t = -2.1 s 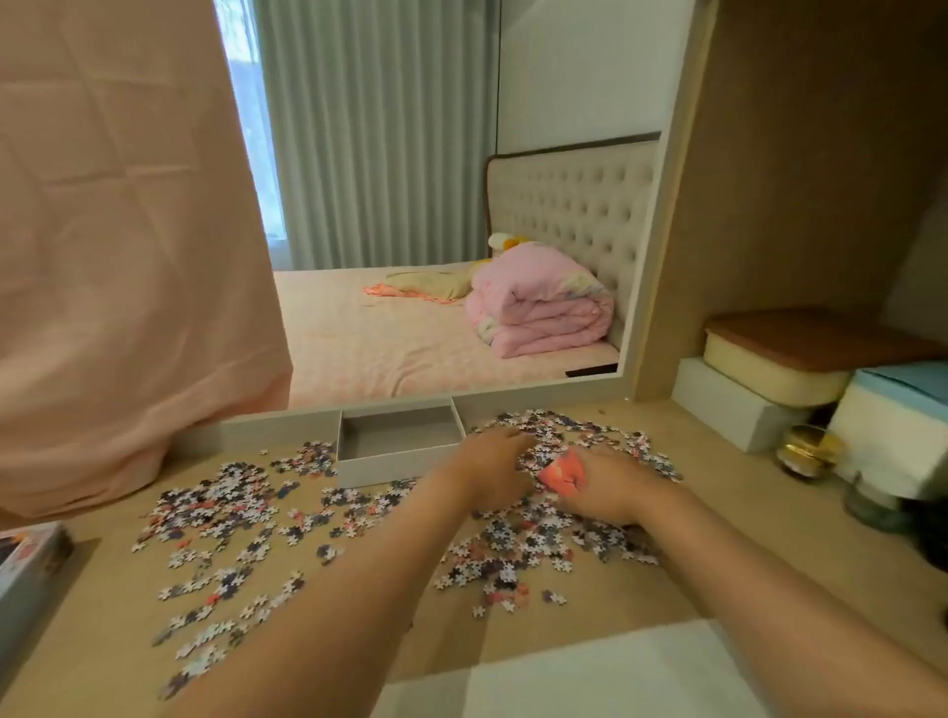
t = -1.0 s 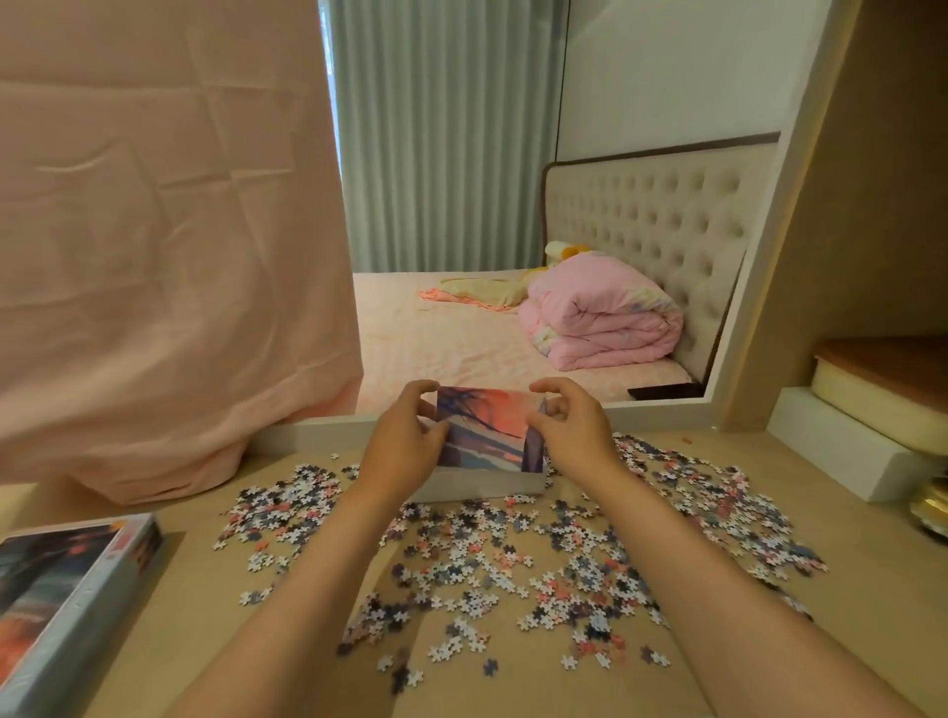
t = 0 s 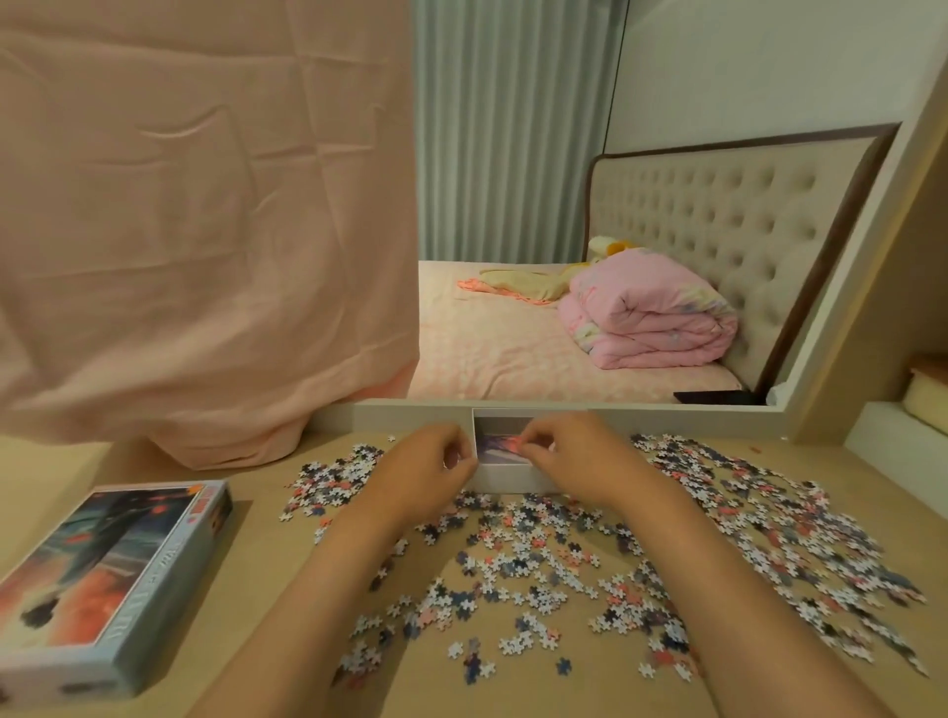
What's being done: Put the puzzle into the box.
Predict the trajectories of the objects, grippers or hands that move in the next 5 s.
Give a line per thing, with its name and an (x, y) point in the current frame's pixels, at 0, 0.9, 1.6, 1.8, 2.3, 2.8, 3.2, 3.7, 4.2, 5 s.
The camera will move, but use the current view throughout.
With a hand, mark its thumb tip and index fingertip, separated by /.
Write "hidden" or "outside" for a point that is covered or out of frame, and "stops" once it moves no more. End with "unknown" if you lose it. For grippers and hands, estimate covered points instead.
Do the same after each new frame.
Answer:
bunch of jigsaw pieces: (518, 548) (507, 519) (523, 442) (522, 561) (489, 531) (481, 529) (484, 521) (527, 427) (552, 583) (536, 558)
left hand: (473, 457)/(467, 461) (499, 517)/(503, 510) (519, 442)/(520, 428) (499, 458)/(501, 461) (488, 540)/(489, 508) (479, 540)/(480, 511) (483, 526)/(481, 517) (509, 426)/(513, 425) (520, 449)/(527, 449) (527, 578)/(509, 504)
right hand: (523, 445)/(515, 450) (518, 542)/(517, 530) (543, 440)/(533, 427) (523, 450)/(510, 444) (491, 558)/(476, 515) (483, 554)/(479, 512) (491, 524)/(486, 514) (551, 420)/(540, 408) (555, 433)/(546, 426) (555, 579)/(557, 507)

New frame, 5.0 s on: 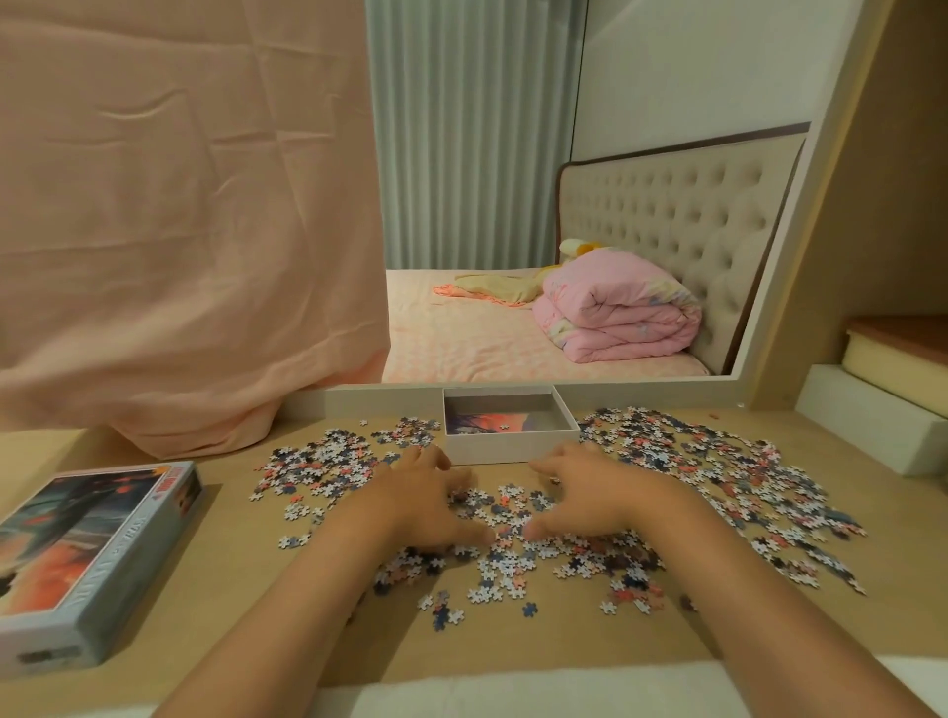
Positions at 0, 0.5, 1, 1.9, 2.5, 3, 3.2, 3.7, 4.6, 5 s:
bunch of jigsaw pieces: (504, 515) (484, 505) (480, 500) (498, 422) (388, 442) (372, 456) (376, 474) (377, 493) (389, 477) (475, 391)
left hand: (494, 531)/(478, 469) (484, 510)/(485, 490) (472, 503)/(472, 492) (485, 412)/(485, 398) (379, 424)/(374, 409) (371, 452)/(374, 426) (375, 470)/(385, 446) (371, 517)/(371, 456) (378, 478)/(387, 471) (456, 396)/(464, 395)
right hand: (521, 530)/(524, 469) (482, 514)/(479, 488) (482, 516)/(482, 498) (512, 405)/(505, 398) (410, 421)/(395, 416) (393, 450)/(391, 444) (400, 478)/(388, 467) (389, 500)/(380, 459) (397, 484)/(394, 474) (492, 398)/(493, 393)

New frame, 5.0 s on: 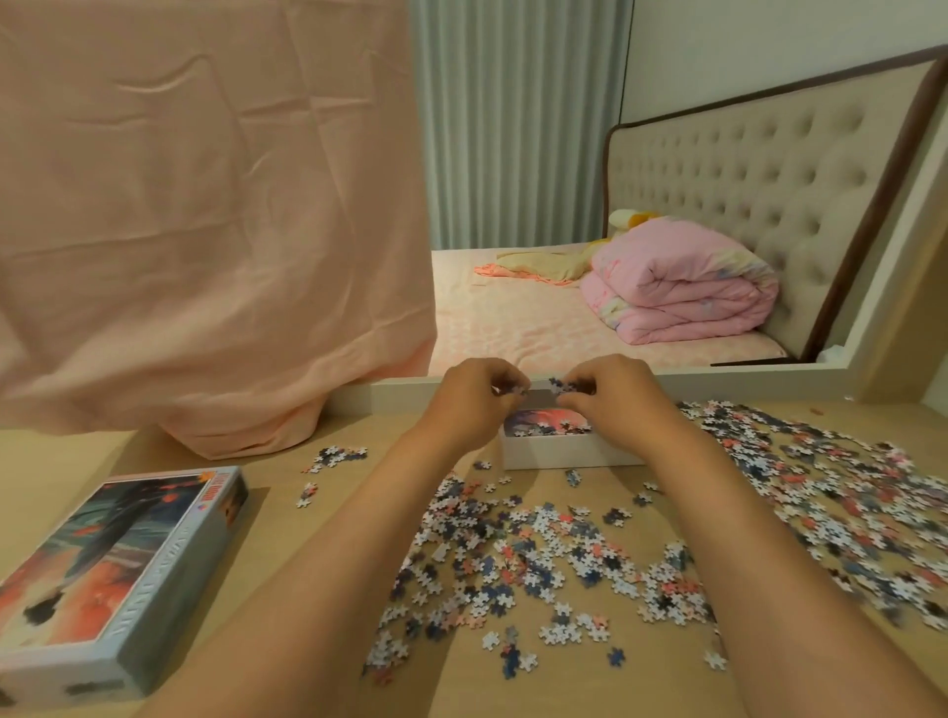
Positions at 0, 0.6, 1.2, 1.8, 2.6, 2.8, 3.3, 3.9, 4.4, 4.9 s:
bunch of jigsaw pieces: (538, 388) (536, 414) (396, 537) (419, 510) (490, 531) (507, 527) (485, 511) (506, 458) (565, 424) (537, 564)
left hand: (516, 394)/(525, 392) (522, 419)/(541, 402) (384, 481)/(371, 441) (403, 494)/(398, 441) (470, 526)/(464, 457) (496, 536)/(490, 462) (477, 534)/(478, 476) (490, 463)/(494, 457) (554, 422)/(553, 402) (529, 415)/(542, 405)
right hand: (558, 396)/(559, 389) (552, 401)/(541, 397) (385, 511)/(399, 448) (414, 445)/(451, 419) (554, 485)/(546, 508) (550, 499)/(536, 508) (479, 534)/(483, 477) (526, 461)/(518, 454) (581, 413)/(569, 395) (557, 430)/(559, 453)

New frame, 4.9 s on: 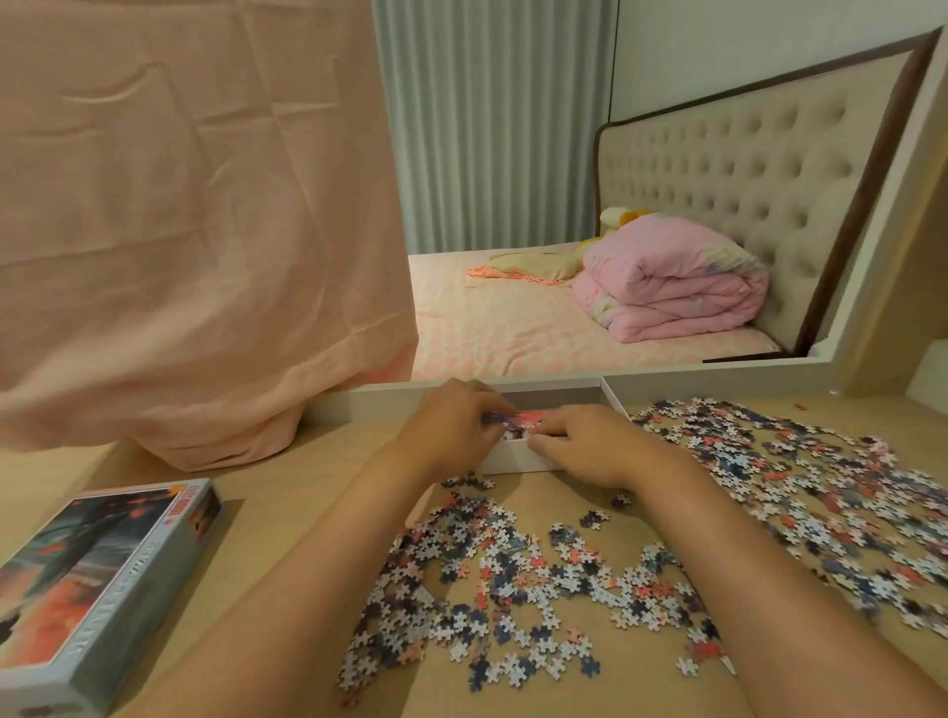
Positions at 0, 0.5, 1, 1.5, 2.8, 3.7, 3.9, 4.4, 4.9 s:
bunch of jigsaw pieces: (511, 570) (462, 525) (433, 552) (444, 531) (530, 422) (491, 534) (488, 545) (469, 549) (478, 533)
left hand: (503, 418)/(516, 408) (459, 516)/(467, 469) (426, 611)/(416, 493) (434, 558)/(439, 484) (524, 425)/(528, 409) (470, 494)/(476, 465) (467, 509)/(482, 491) (480, 575)/(471, 484) (477, 561)/(474, 491)
right hand: (530, 433)/(534, 456) (467, 516)/(451, 497) (438, 583)/(456, 482) (439, 568)/(447, 492) (536, 422)/(535, 409) (520, 495)/(521, 509) (517, 505)/(492, 513) (479, 541)/(458, 506) (476, 570)/(484, 496)

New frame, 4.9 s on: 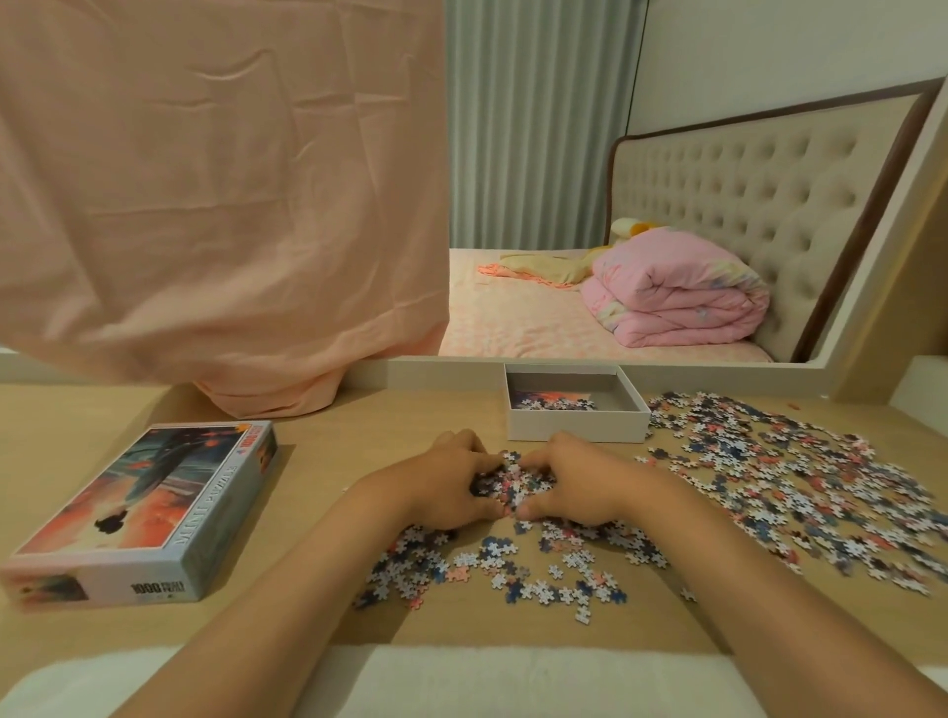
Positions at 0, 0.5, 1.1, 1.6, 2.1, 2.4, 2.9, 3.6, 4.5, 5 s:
bunch of jigsaw pieces: (511, 484) (511, 481) (545, 384) (567, 395) (563, 399) (563, 395) (534, 526) (430, 528) (511, 521) (488, 480)
left hand: (512, 505)/(506, 451) (511, 495)/(519, 468) (549, 393)/(545, 389) (554, 389)/(560, 383) (541, 406)/(552, 414) (558, 414)/(561, 402) (505, 414)/(511, 408) (437, 588)/(418, 465) (494, 464)/(491, 431) (482, 493)/(482, 452)
right hand: (511, 512)/(515, 455) (505, 502)/(507, 465) (555, 392)/(556, 384) (573, 375)/(564, 375) (577, 404)/(573, 419) (566, 409)/(555, 398) (526, 417)/(503, 419) (428, 547)/(433, 461) (523, 592)/(518, 456) (487, 507)/(488, 447)

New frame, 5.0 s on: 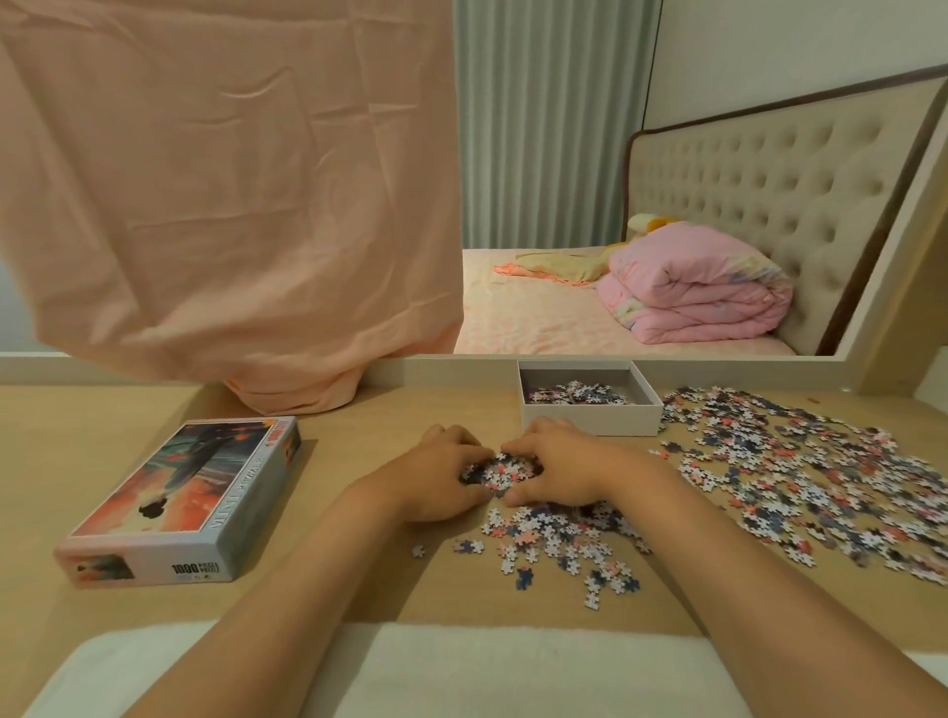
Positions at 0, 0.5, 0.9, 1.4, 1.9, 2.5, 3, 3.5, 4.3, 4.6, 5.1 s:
bunch of jigsaw pieces: (501, 472) (513, 456) (561, 378) (575, 390) (555, 522) (527, 493) (526, 477) (527, 463) (573, 387) stops
left hand: (495, 484)/(495, 446) (505, 457)/(512, 450) (544, 381)/(548, 379) (564, 384)/(570, 377) (476, 437)/(473, 420) (508, 520)/(487, 455) (525, 505)/(516, 443) (527, 471)/(518, 457) (560, 387)/(568, 374) (551, 391)/(568, 399) (548, 377)/(563, 382)
right hand: (499, 497)/(501, 441) (520, 460)/(512, 447) (576, 375)/(571, 361) (592, 382)/(585, 383) (510, 444)/(497, 421) (550, 515)/(540, 441) (530, 510)/(534, 438) (531, 474)/(526, 456) (583, 385)/(575, 371) (579, 398)/(558, 401) (575, 405)/(572, 422)

